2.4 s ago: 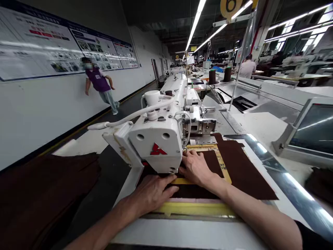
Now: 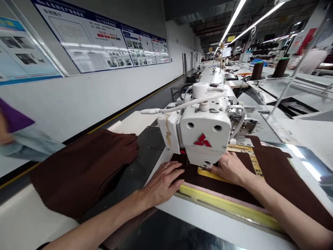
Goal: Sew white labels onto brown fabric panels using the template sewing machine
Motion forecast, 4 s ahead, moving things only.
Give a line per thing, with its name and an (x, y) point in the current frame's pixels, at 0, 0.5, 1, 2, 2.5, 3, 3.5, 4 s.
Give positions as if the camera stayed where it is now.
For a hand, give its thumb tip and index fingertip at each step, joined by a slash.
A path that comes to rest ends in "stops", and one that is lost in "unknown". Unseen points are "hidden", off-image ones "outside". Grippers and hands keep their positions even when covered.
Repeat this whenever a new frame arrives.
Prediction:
yellow template frame: (229, 164) (229, 162) (232, 167) (234, 185) (234, 190) (232, 189) (231, 189) (234, 184)
brown fabric panel with white label: (238, 173) (236, 173) (237, 177) (236, 194) (234, 201) (232, 201) (230, 202) (234, 204)
left hand: (182, 181)/(186, 171) (184, 182)/(188, 171) (182, 191)/(188, 178) (185, 191)/(192, 190) (190, 195)/(198, 194) (201, 188)/(207, 176) (204, 191)/(209, 180) (205, 191)/(210, 183)
right hand: (210, 166)/(206, 160) (208, 164)/(206, 157) (206, 169)/(206, 161) (205, 189)/(205, 170) (206, 197)/(205, 177) (209, 194)/(206, 179) (216, 171)/(213, 172) (211, 170)/(211, 170)

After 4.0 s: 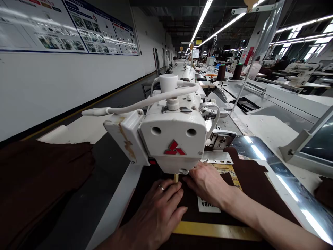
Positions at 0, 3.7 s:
brown fabric panel with white label: (212, 205) (223, 206)

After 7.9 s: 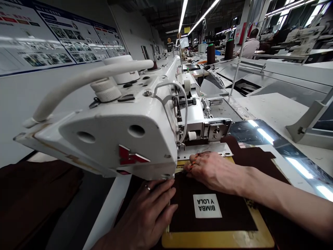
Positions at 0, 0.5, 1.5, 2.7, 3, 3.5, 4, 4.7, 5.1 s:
metal thread snips with cord: (188, 169) (187, 170) (186, 171) (186, 171) (185, 170) (184, 172) (182, 176) (182, 175) (191, 170)
right hand: (192, 171)/(194, 176) (194, 173)/(195, 180) (192, 175)/(192, 178) (188, 173)/(196, 177) (188, 174)/(195, 177) (187, 176)/(193, 178) (187, 176)/(196, 182) stops

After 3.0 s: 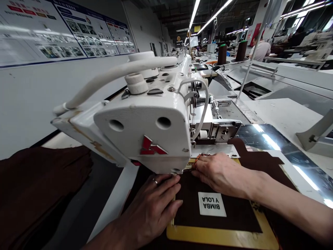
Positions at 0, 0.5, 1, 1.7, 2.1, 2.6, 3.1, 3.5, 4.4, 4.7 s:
metal thread snips with cord: (194, 167) (192, 168) (190, 171) (190, 171) (199, 167) (210, 162) (220, 157) (261, 150) (277, 158) (277, 158)
left hand: (176, 201)/(183, 187) (176, 200)/(183, 188) (177, 199)/(183, 187) (177, 200)/(184, 187) (176, 200)/(184, 188) (177, 200)/(184, 188) (177, 198)/(184, 183) (187, 203)/(187, 176) (229, 180)/(230, 171) (231, 175)/(230, 174)
right hand: (195, 171)/(201, 174) (193, 172)/(199, 176) (194, 173)/(202, 179) (194, 174)/(203, 180) (194, 174)/(202, 181) (194, 174)/(201, 179) (224, 158)/(233, 164) (266, 156)/(275, 161) (240, 171)/(238, 171) (238, 168)/(240, 171)

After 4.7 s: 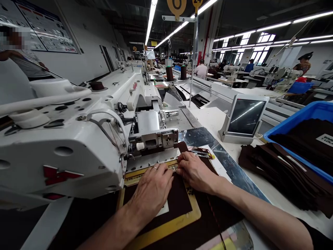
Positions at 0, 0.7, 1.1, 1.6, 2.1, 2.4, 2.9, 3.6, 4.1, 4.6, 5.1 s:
left hand: (172, 178)/(173, 177) (174, 185)/(176, 175) (175, 187)/(176, 174) (171, 212)/(164, 189) (152, 215)/(142, 194) (149, 217)/(138, 196) (149, 216)/(134, 197) (160, 217)/(144, 195) (176, 223)/(163, 194) (164, 238)/(153, 197) (142, 226)/(133, 198)
right hand: (178, 170)/(180, 172) (179, 169)/(180, 169) (185, 171)/(182, 173) (185, 181)/(178, 180) (185, 181)/(178, 179) (185, 181)/(178, 178) (185, 182)/(178, 179) (184, 182)/(178, 179) (183, 182)/(178, 180) (182, 182)/(176, 178) (176, 189)/(171, 181)

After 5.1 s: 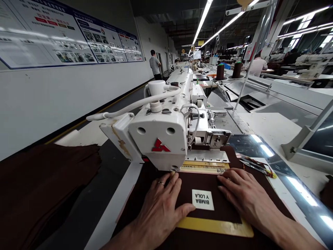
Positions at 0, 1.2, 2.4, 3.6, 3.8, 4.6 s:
yellow template frame: (205, 196) (205, 196) (204, 195) (186, 193) (182, 193) (165, 192)
brown fabric panel with white label: (207, 203) (207, 203) (205, 202) (187, 201) (182, 201) (166, 199)
left hand: (190, 204)/(182, 179) (206, 236)/(207, 195) (207, 241)/(205, 197) outside/(205, 190) outside/(203, 190) (194, 247)/(191, 187)
right hand: (223, 187)/(217, 178) (222, 186)/(219, 179) (220, 203)/(218, 179) (202, 199)/(202, 183) (198, 196)/(199, 182) (184, 194)/(184, 183)

